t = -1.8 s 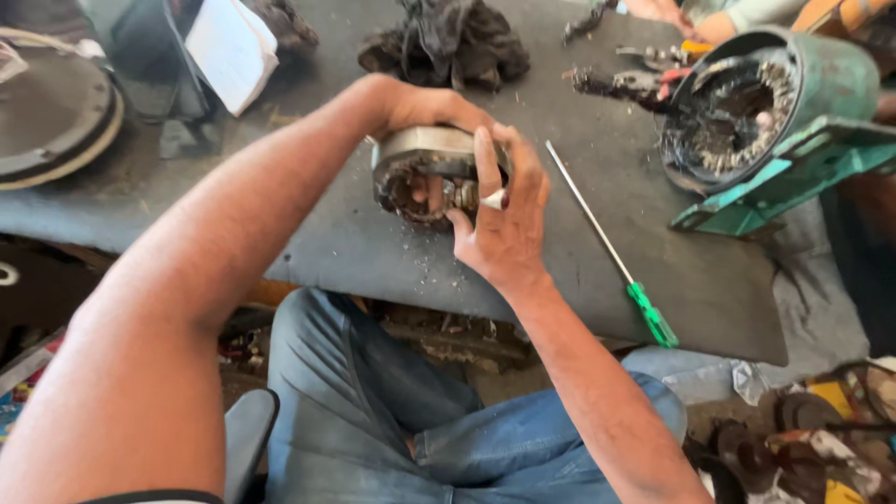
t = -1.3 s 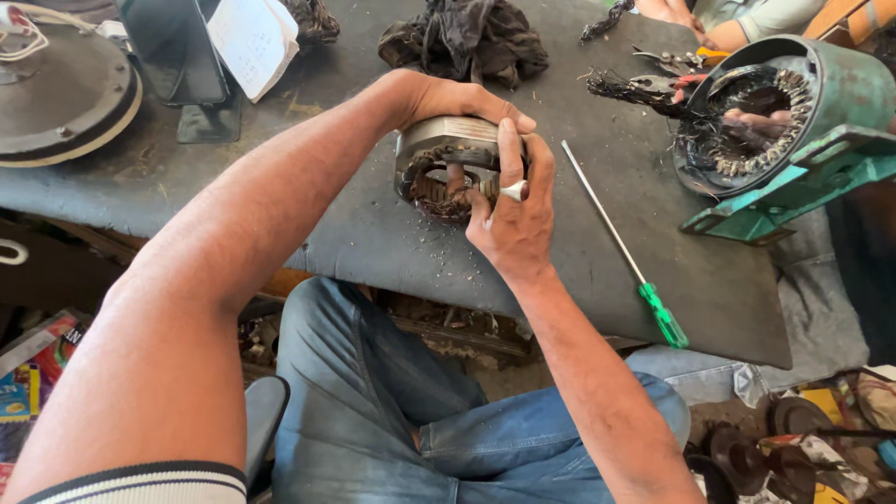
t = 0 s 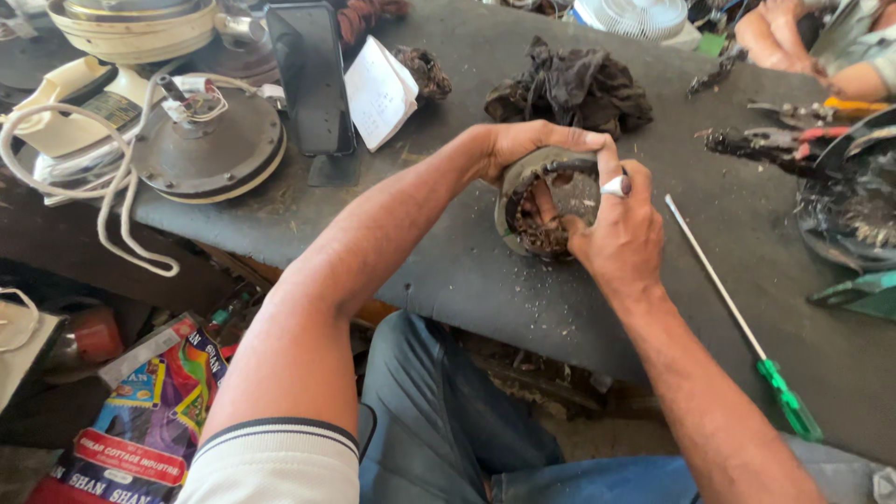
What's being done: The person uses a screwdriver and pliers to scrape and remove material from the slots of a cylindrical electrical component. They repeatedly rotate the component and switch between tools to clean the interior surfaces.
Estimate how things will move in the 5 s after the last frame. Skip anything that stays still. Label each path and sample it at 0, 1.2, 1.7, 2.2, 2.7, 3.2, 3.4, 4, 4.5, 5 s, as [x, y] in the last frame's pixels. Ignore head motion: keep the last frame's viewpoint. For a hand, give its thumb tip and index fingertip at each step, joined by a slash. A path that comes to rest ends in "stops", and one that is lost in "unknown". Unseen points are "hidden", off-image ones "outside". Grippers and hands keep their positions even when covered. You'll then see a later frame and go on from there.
ring-shaped metal motor stator: [553, 203] [542, 225] [538, 209] [549, 211] [550, 212] [553, 227] stops
red-handled pliers: [804, 140] [804, 140] [778, 122] [785, 145] [798, 189] [675, 268] [728, 333] [606, 342] [603, 335] [604, 330]
left hand: [596, 135]/[594, 188] [572, 220]/[552, 179] [574, 192]/[548, 219] [586, 183]/[578, 214] [591, 180]/[572, 206] [587, 236]/[576, 204] [586, 233]/[575, 199] [583, 225]/[563, 184] [596, 220]/[568, 231] [599, 210]/[568, 225]
right hand: [571, 220]/[608, 142] [611, 252]/[613, 196] [777, 119]/[766, 98] [748, 139]/[758, 130] [848, 205]/outside [657, 310]/[695, 297] [665, 373]/[680, 369] [602, 377]/[581, 331] [602, 378]/[581, 340] [593, 368]/[590, 351]

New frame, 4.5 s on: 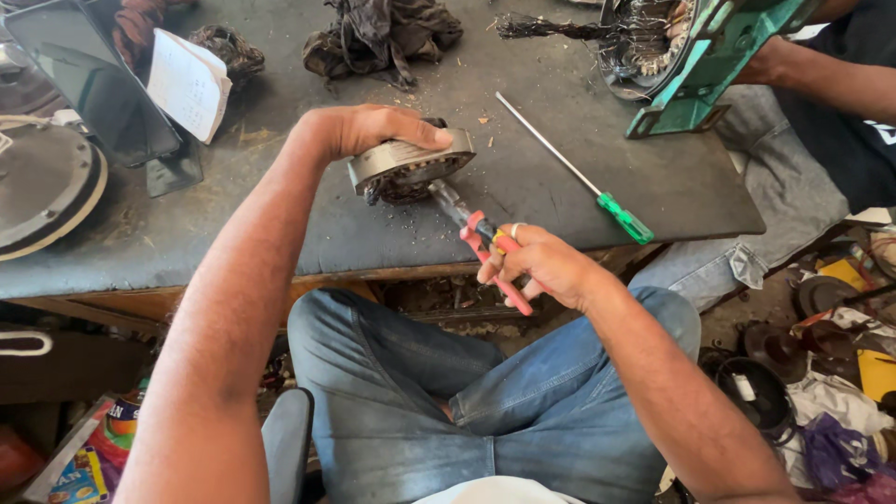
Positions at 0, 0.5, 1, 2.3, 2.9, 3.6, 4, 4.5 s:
red-handled pliers: [475, 234] [476, 231] [477, 228] [485, 214] [470, 221] [456, 225] [451, 215] [455, 205]
left hand: [443, 138]/[431, 159] [443, 128]/[430, 155] [440, 126]/[427, 155] [438, 131]/[428, 160] [442, 136]/[424, 162] [431, 109]/[427, 141] [426, 108]/[422, 141] [424, 95]/[428, 123]
right hand: [504, 277]/[479, 253] [495, 273]/[490, 259] [499, 271]/[495, 261] [506, 250]/[479, 235] [507, 248]/[478, 239] [476, 274]/[474, 255] [472, 249]/[468, 242] [481, 266]/[476, 244]

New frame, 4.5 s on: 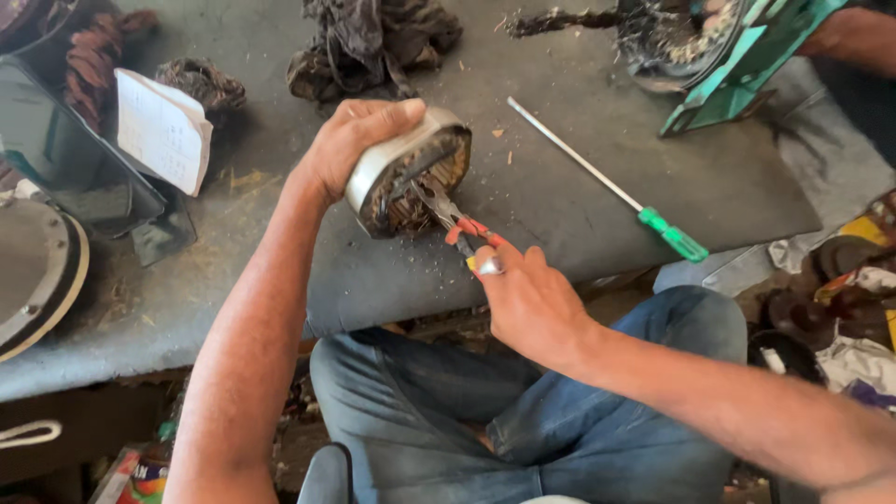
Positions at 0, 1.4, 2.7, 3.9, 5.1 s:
ring-shaped metal motor stator: [409, 172] [410, 185] [419, 188] [430, 175] [431, 171]
long green-handled screwdriver: [606, 181] [606, 181] [625, 203] [607, 255] [574, 223]
red-handled pliers: [469, 235] [443, 239] [642, 144] stops
left hand: [420, 113]/[425, 142] [417, 127]/[414, 158] [444, 134]/[432, 122] [460, 116]/[462, 112] [469, 151]/[474, 121]
right hand: [500, 292]/[492, 268] [451, 291]/[453, 260] [665, 247]/[657, 215] [726, 316]/[682, 273] [600, 242]/[594, 202]

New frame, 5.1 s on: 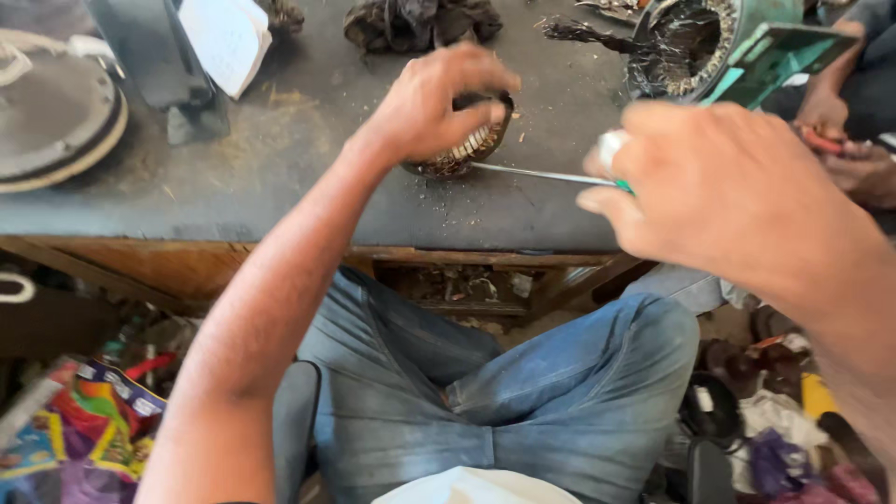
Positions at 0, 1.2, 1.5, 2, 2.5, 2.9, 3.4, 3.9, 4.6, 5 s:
ring-shaped metal motor stator: [456, 132] [472, 133] [469, 138] [476, 137] [481, 134] [490, 138] [478, 140] stops
long green-handled screwdriver: [581, 178] [604, 186] [588, 249] [551, 259] [514, 278] [534, 290] [640, 248] [566, 147] stops
red-handled pliers: [823, 143] [823, 143] [823, 143] [823, 143] [823, 143] [823, 143] [823, 143] [823, 143] [725, 207] [660, 284]
left hand: [495, 120]/[504, 95] [506, 182]/[511, 143] [503, 127]/[495, 83] [504, 137]/[507, 91] [503, 123]/[505, 82] [491, 174]/[507, 92] [460, 177]/[488, 93] [454, 144]/[488, 93] [451, 147]/[480, 86] [523, 137]/[490, 88]
right hand: [600, 200]/[600, 165] [619, 215]/[620, 163] [626, 296]/[614, 266] [591, 309]/[574, 286] [524, 337]/[529, 314] [557, 351]/[552, 328] [660, 303]/[663, 288] [612, 193]/[615, 167] [713, 241]/[732, 229] [655, 331]/[644, 316]

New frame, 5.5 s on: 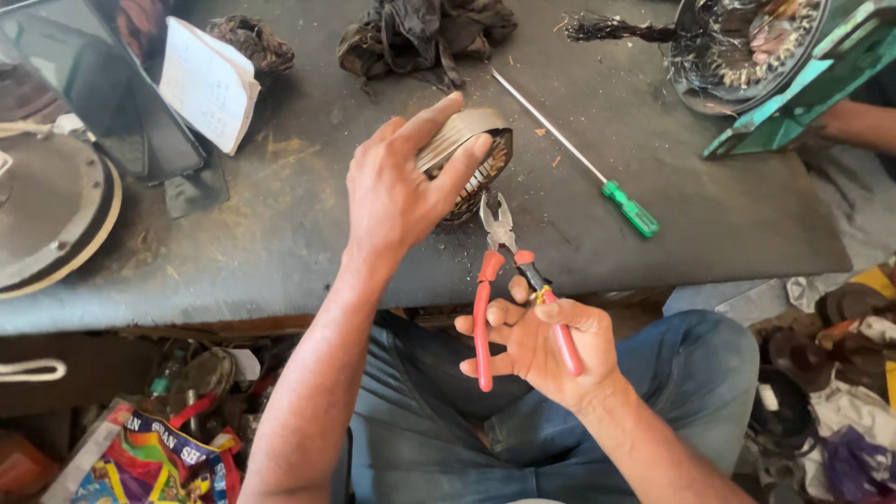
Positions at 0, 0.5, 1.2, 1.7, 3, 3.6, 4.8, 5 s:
ring-shaped metal motor stator: [459, 165] [435, 180] [441, 185] [459, 193] [459, 197] [556, 250] [543, 226] [540, 223]
red-handled pliers: [511, 277] [501, 293] [495, 329] [487, 342] [513, 286] [527, 344] [537, 325] [528, 327]
left hand: [481, 148]/[452, 100] [420, 183]/[419, 124] [412, 146]/[433, 127] [464, 172]/[451, 135] [460, 176]/[439, 138] [594, 255]/[584, 207] [562, 219]/[552, 176] [566, 206]/[558, 165]
right hand: [549, 306]/[525, 294] [542, 306]/[476, 303] [522, 361]/[482, 355] [486, 384]/[479, 376] [503, 303]/[495, 295] [496, 376]/[494, 363] [535, 351]/[527, 341] [521, 374]/[512, 350]

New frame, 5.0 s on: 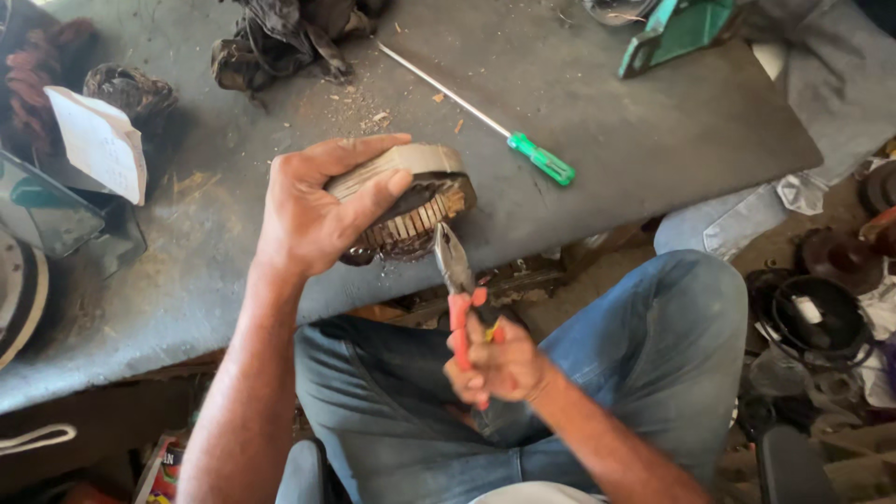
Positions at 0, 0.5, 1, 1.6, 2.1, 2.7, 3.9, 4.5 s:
ring-shaped metal motor stator: [402, 202] [469, 221] [409, 197] [409, 201] [412, 191] [391, 206] [399, 195] [415, 199]
red-handled pliers: [466, 305] [479, 322] [527, 277] [524, 276] [513, 270] [494, 292] [466, 292] [436, 268]
left hand: [418, 177]/[408, 133] [517, 229]/[494, 176] [424, 168]/[409, 130] [455, 192]/[432, 153] [459, 190]/[437, 148] [417, 176]/[411, 136] [421, 177]/[409, 134] [437, 184]/[428, 142]
right hand: [472, 354]/[463, 330] [467, 340]/[473, 304] [542, 345]/[522, 285] [554, 336]/[521, 273] [539, 318]/[533, 278] [521, 340]/[488, 301] [469, 335]/[458, 300] [446, 315]/[440, 278]

